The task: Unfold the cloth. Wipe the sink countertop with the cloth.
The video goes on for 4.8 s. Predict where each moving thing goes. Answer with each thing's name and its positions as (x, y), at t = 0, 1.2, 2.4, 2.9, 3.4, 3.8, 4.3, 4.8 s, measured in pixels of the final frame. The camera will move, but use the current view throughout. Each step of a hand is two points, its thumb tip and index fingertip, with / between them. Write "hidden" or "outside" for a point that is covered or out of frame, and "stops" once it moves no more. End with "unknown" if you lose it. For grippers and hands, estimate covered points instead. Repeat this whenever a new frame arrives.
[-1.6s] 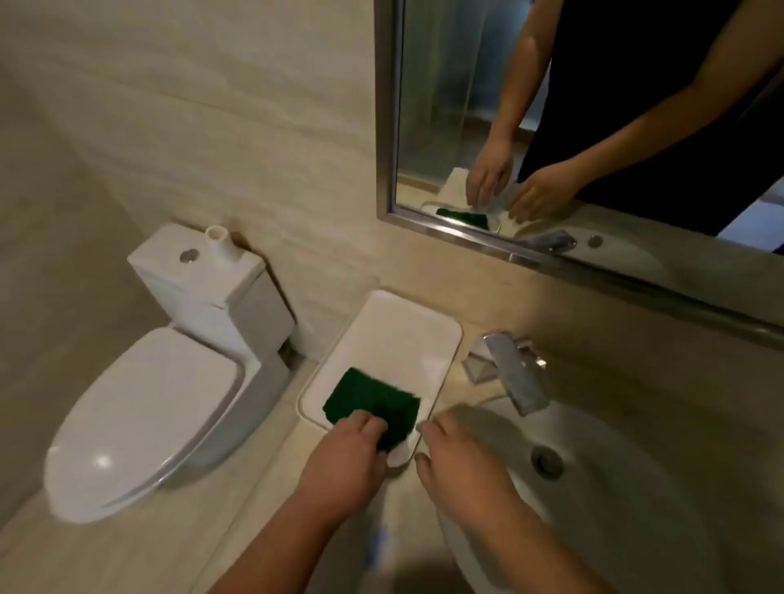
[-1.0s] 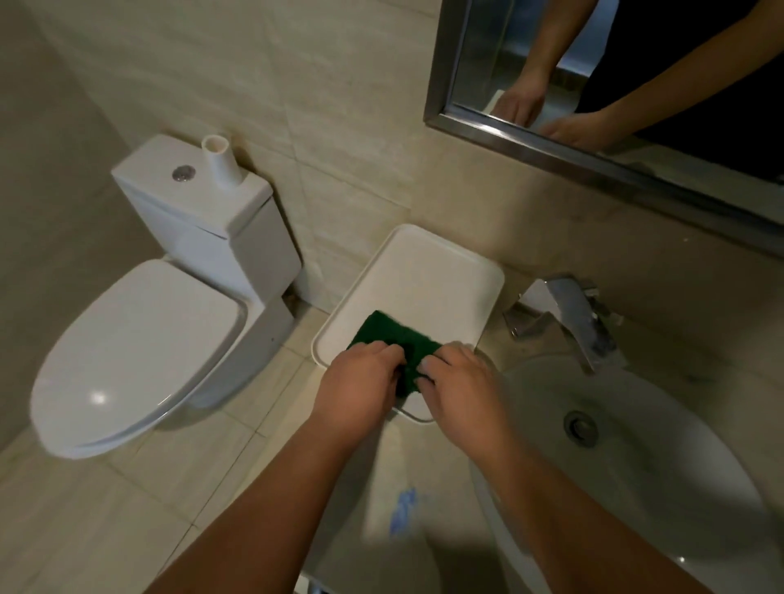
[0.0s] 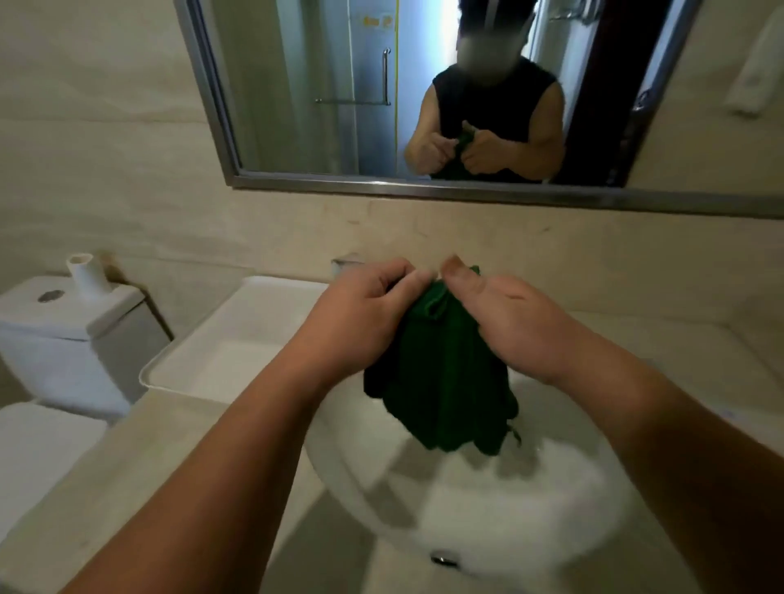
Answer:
dark green cloth: (441, 367) outside outside outside outside outside (681, 507) outside
left hand: (431, 271)/(426, 306) outside outside outside/(696, 545) outside/(677, 532) outside/(593, 572) outside/(602, 562) outside/(584, 560)
right hand: (447, 254)/(452, 332) outside outside outside outside outside (679, 450)/(657, 465) outside

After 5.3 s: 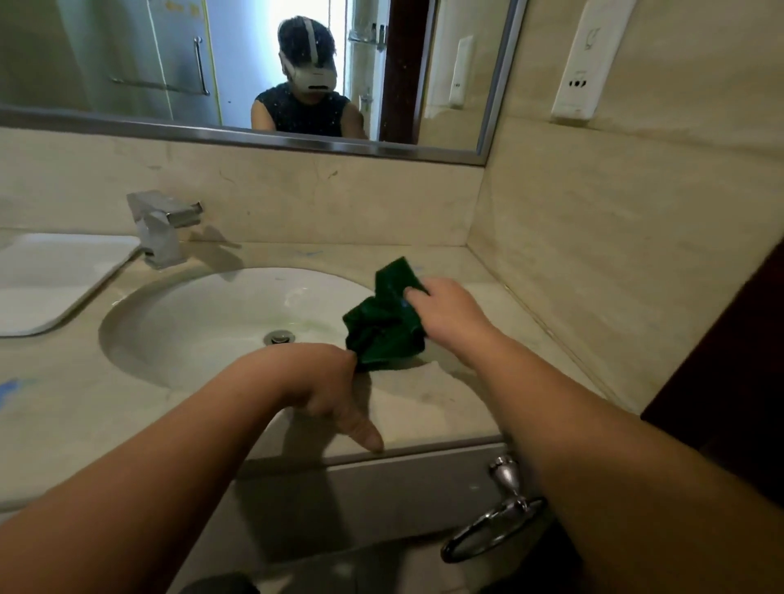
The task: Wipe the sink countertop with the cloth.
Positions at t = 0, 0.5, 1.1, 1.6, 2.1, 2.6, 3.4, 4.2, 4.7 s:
dark green cloth: (387, 321) (501, 363) (495, 352) (433, 334) (471, 393) (345, 344) (326, 351) (414, 340) (457, 370)
left hand: (380, 444)/(361, 369) (410, 443)/(379, 410) (409, 449)/(368, 396) (405, 455)/(368, 357) (282, 474)/(241, 373) (267, 473)/(240, 400) (237, 490)/(233, 398) (287, 452)/(260, 390) (359, 416)/(323, 404)
right hand: (404, 293)/(398, 308) (492, 323)/(490, 340) (498, 345)/(517, 340) (437, 312)/(426, 308) (471, 382)/(473, 374) (353, 330)/(359, 335) (329, 335)/(335, 346) (418, 311)/(421, 312) (446, 357)/(458, 363)

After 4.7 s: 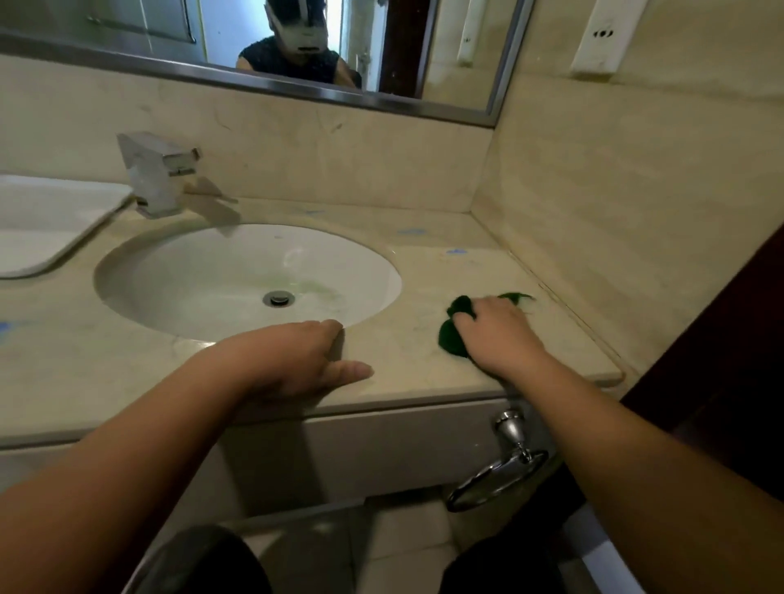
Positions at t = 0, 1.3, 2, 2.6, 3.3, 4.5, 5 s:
dark green cloth: (463, 328) (502, 282) (420, 239) (464, 257) (396, 236) (427, 217) (399, 205)
left hand: (369, 366)/(331, 355) (438, 321)/(426, 279) (435, 307)/(407, 274) (410, 341)/(368, 331) (406, 327)/(367, 331) (341, 258)/(349, 213) (295, 237)/(327, 206)
right hand: (453, 315)/(463, 322) (496, 280)/(503, 272) (420, 244)/(414, 245) (439, 219)/(435, 225) (403, 217)/(396, 228) (422, 226)/(421, 217) (406, 189)/(397, 193)

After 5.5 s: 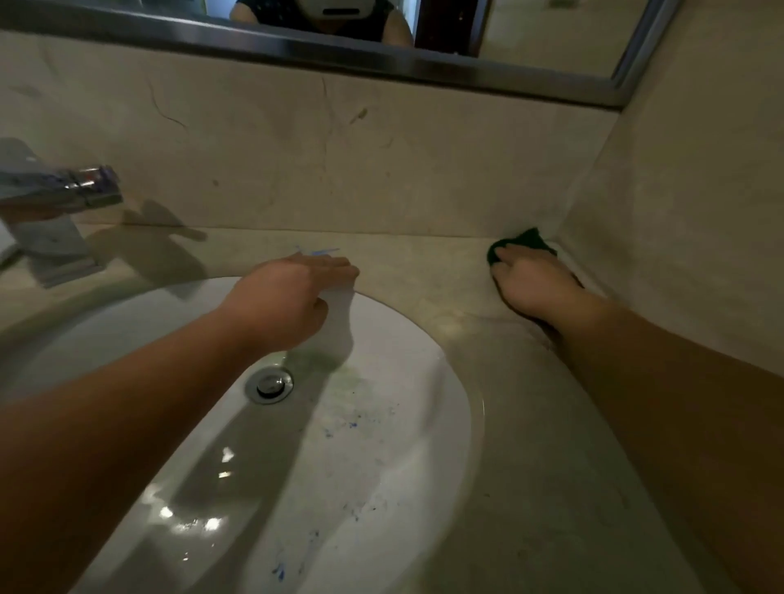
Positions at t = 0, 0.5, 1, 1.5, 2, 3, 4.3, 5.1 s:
dark green cloth: (521, 249) (431, 270) (389, 261) (533, 257) (361, 314) (264, 256) (163, 267) (347, 283)
left hand: (307, 300)/(356, 271) (317, 303)/(359, 265) (334, 316)/(355, 273) (329, 318)/(354, 271) (253, 330)/(288, 260) (146, 358)/(187, 274) (91, 332)/(110, 290) (122, 351)/(157, 265)
right hand: (502, 262)/(506, 280) (438, 285)/(421, 271) (396, 272)/(384, 253) (539, 266)/(535, 251) (371, 291)/(343, 283) (279, 262)/(252, 245) (141, 243)/(144, 225) (361, 258)/(318, 242)

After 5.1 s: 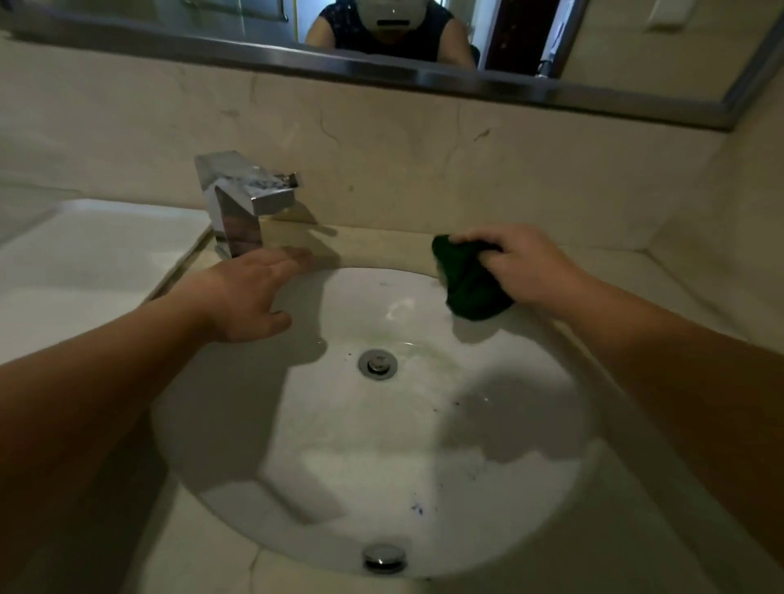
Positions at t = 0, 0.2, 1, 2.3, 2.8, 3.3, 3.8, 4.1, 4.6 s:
dark green cloth: (469, 278) (529, 285) (420, 247) (664, 336) (532, 419) (713, 527) (509, 320) (474, 325) (354, 377)
left hand: (288, 321)/(308, 254) (289, 323)/(308, 256) (292, 319)/(315, 253) (563, 499)/(563, 469) (578, 506)/(525, 479) (543, 486)/(486, 496) (446, 313)/(421, 263) (420, 264)/(444, 263) (351, 158)/(370, 200)
right hand: (484, 257)/(446, 242) (528, 272)/(515, 253) (419, 219)/(418, 227) (681, 302)/(653, 290) (557, 408)/(535, 399) (670, 519)/(630, 494) (557, 208)/(524, 217) (598, 174)/(542, 137) (423, 289)/(415, 258)

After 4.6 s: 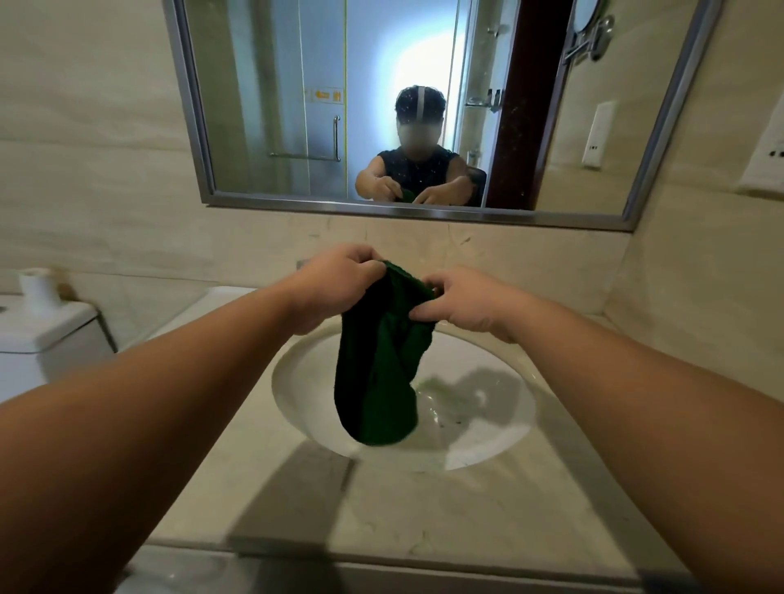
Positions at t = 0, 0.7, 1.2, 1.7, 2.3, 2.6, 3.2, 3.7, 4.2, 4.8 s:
dark green cloth: (382, 355) (406, 326) (340, 296) (82, 410) (109, 430) (228, 402) (127, 382) (150, 400) (269, 391) (83, 421)
left hand: (381, 265)/(389, 280) (378, 291)/(375, 336) (334, 284)/(328, 285) (97, 395)/(80, 379) (140, 446)/(131, 413) (253, 423)/(243, 396) (105, 340)/(130, 329) (182, 414)/(177, 393) (286, 411)/(290, 389) (97, 432)/(94, 426)
right hand: (411, 315)/(410, 304) (404, 255)/(399, 267) (370, 287)/(357, 295) (251, 435)/(278, 416) (306, 508)/(298, 486) (331, 499)/(335, 455) (320, 483)/(330, 426) (319, 500)/(325, 476) (321, 505)/(325, 482) (331, 498)/(330, 483)

